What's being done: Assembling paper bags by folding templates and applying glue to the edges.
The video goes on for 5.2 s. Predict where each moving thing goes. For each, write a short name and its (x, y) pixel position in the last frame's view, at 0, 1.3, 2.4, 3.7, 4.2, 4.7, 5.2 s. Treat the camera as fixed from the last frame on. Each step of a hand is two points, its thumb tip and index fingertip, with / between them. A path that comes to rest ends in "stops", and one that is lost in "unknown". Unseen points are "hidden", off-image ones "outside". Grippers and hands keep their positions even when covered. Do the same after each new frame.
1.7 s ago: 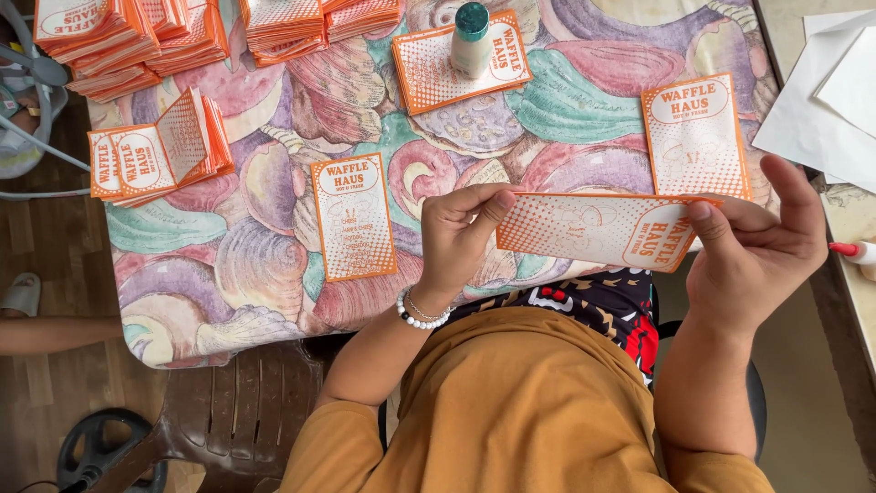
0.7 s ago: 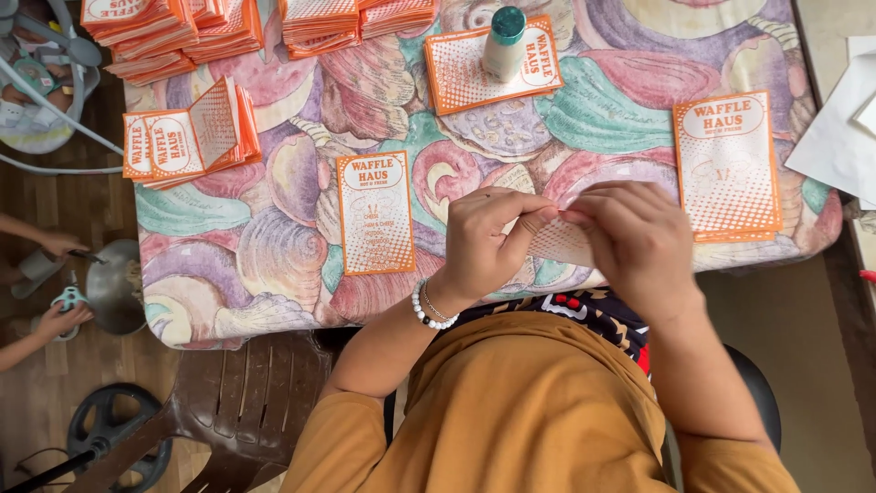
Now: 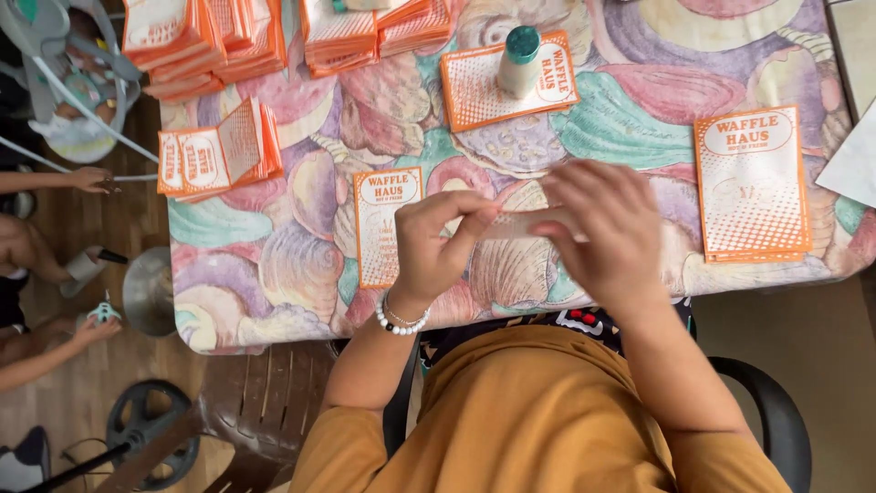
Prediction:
orange and white Waffle Haus paper bag: (527, 223) (794, 173) (763, 173) stops
orange and white Waffle Haus paper bag: (386, 226) (393, 216) (576, 220) (612, 189) (608, 180) (618, 174) (614, 178)
white glue bottle with red nozzle: outside outside outside outside outside (843, 215) (640, 230)
left hand: (491, 210)/(496, 207) (452, 298)/(429, 230) (561, 265)/(566, 249) (608, 218)/(647, 209) (555, 243)/(588, 217) (552, 237)/(569, 202) (551, 246)/(576, 200)
right hand: (526, 227)/(542, 184) (829, 193)/outside (592, 250)/(636, 207) unknown

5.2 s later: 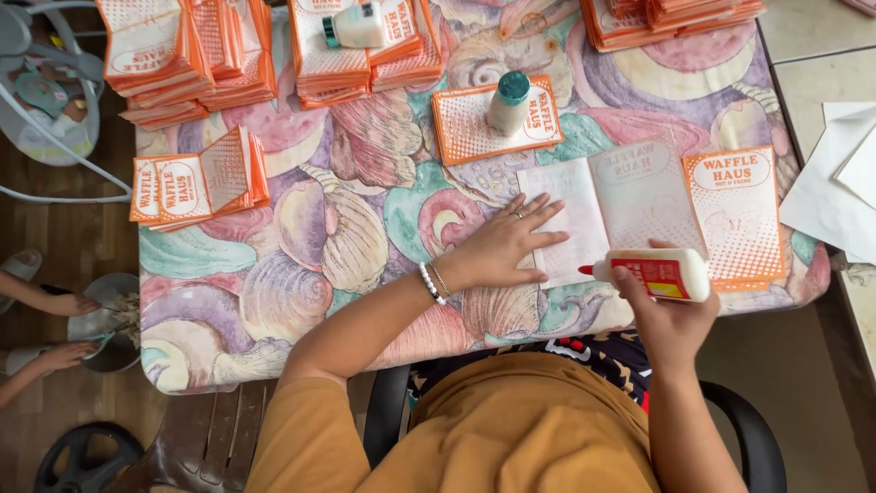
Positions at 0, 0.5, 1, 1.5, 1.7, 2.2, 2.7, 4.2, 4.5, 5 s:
white glue bottle with red nozzle: (653, 273) (587, 273) (573, 271) (564, 274) (563, 269) (579, 266) (588, 262) (572, 257) (580, 265) (622, 265)
right hand: (621, 268)/(649, 250) (576, 270)/(605, 273) (583, 271)/(609, 278) (567, 278)/(592, 284) (577, 276)/(602, 282) (607, 264)/(627, 289) (626, 261)/(641, 278) (624, 262)/(638, 287) (619, 275)/(668, 307) (651, 271)/(692, 300)

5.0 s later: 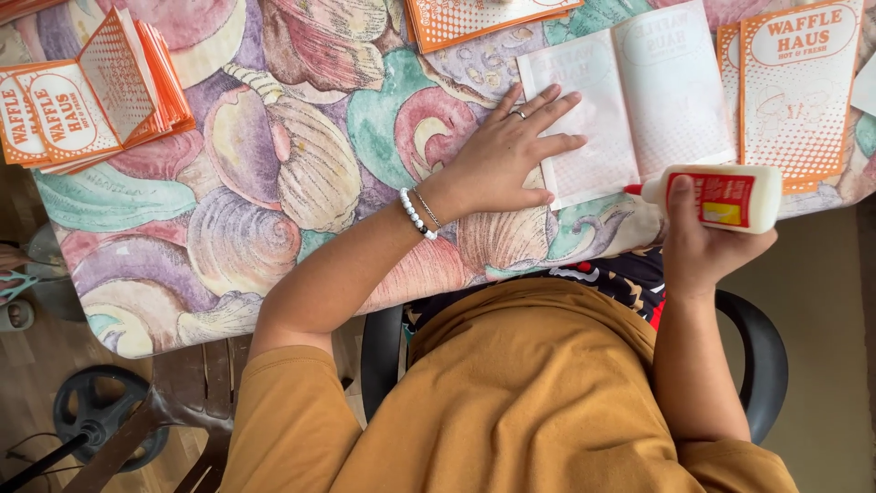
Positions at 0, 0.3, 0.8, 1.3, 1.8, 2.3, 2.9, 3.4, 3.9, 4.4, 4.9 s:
orange and white Waffle Haus paper bag: (626, 104) (627, 107) (626, 108) (561, 127) (575, 99) stops
white glue bottle with red nozzle: (717, 196) (713, 197) (738, 190) (837, 215) (775, 212) (639, 203) (602, 199) (614, 199) (636, 197) (665, 191) (671, 187)
left hand: (551, 199)/(584, 141) (552, 200)/(584, 142) (550, 202)/(583, 142) (515, 183)/(568, 181) (587, 176)/(608, 147) (525, 198)/(531, 167) (520, 197)/(534, 164) stops
right hand: (687, 180)/(735, 212) (683, 170)/(696, 199) (711, 165)/(721, 199) (827, 187)/outside (759, 191)/(788, 179) (585, 203)/(623, 194) (561, 192)/(593, 181) (574, 191)/(605, 185) (601, 174)/(628, 187) (631, 163)/(650, 188) (636, 162)/(663, 198)

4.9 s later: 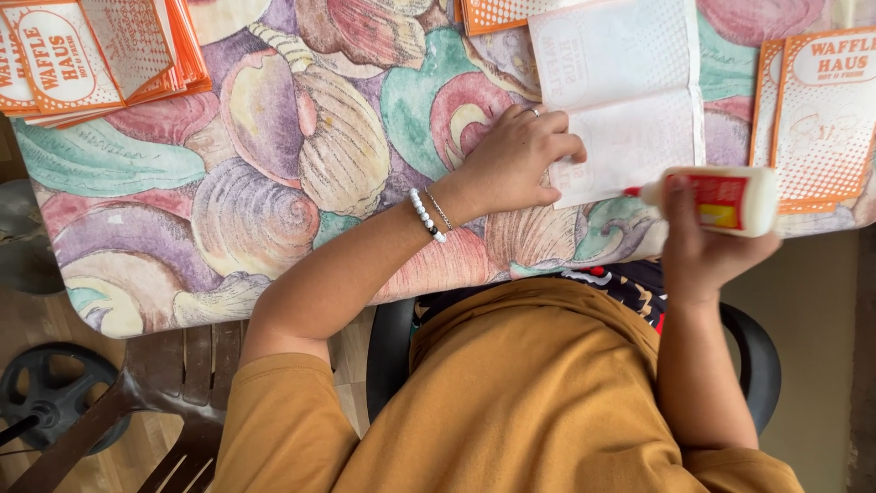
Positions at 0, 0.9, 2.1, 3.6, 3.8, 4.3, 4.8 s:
orange and white Waffle Haus paper bag: (619, 100) (624, 101) (624, 100) (618, 102) (617, 101) (641, 113) (652, 162)
white glue bottle with red nozzle: (714, 199) (737, 199) (769, 195) (859, 198) outside outside outside
left hand: (555, 192)/(578, 163) (553, 194)/(576, 163) (554, 193)/(576, 164) (554, 194)/(570, 161) (549, 116)/(517, 57) (566, 101)/(539, 7) (611, 164)/(597, 100)
right hand: (682, 171)/(704, 208) (706, 175)/(740, 208) (739, 169)/(765, 203) (818, 172)/outside outside outside outside

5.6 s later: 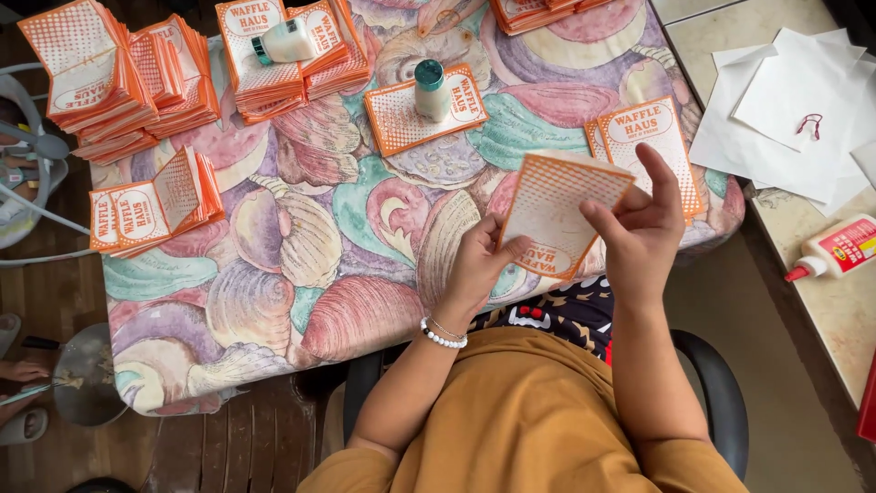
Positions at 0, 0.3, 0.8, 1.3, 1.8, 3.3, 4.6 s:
orange and white Waffle Haus paper bag: (561, 215) (558, 248) (563, 258) (564, 263) (563, 258) (550, 253) (590, 243)
left hand: (531, 240)/(523, 229) (545, 223)/(532, 198) (538, 227)/(539, 216) (539, 229)/(539, 218) (534, 224)/(533, 218) (509, 215)/(506, 209) (514, 221)/(512, 213)
right hand: (586, 207)/(644, 154) (581, 225)/(630, 178) (609, 228)/(671, 187) (609, 225)/(668, 191) (609, 223)/(654, 194) (585, 245)/(623, 185) (650, 220)/(710, 191)

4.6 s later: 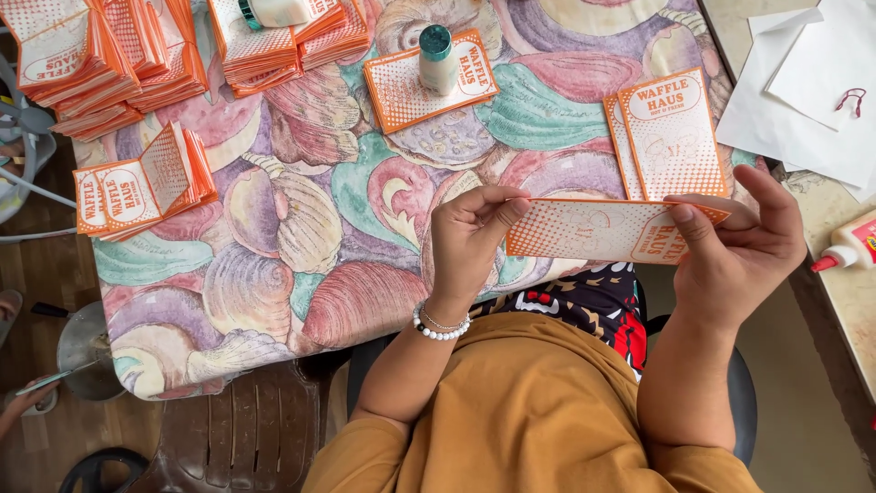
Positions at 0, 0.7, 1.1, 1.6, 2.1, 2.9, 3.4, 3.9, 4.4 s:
orange and white Waffle Haus paper bag: (609, 230) (606, 232) (552, 225) (550, 218) (530, 181) (558, 143) (675, 129) (681, 122) hidden
small stack of Waffle Haus paper bags: (654, 151) (654, 151) (654, 151) (654, 151) (654, 151) (654, 151) (654, 151) (663, 139) (694, 106)
left hand: (527, 205)/(524, 197) (527, 204)/(524, 200) (546, 211)/(544, 206) (509, 189)/(508, 186) (489, 162)/(489, 160) (489, 174)/(492, 175) (539, 163)/(564, 165) (680, 155)/(619, 122) (633, 130)/(626, 65)
right hand: (675, 205)/(745, 174) (674, 202)/(743, 168) (542, 215)/(558, 194) (730, 192)/(709, 191) (572, 165)/(587, 119) (568, 203)/(551, 180) (726, 151)/(721, 129) (685, 160)/(735, 119) (678, 122)/(733, 60)

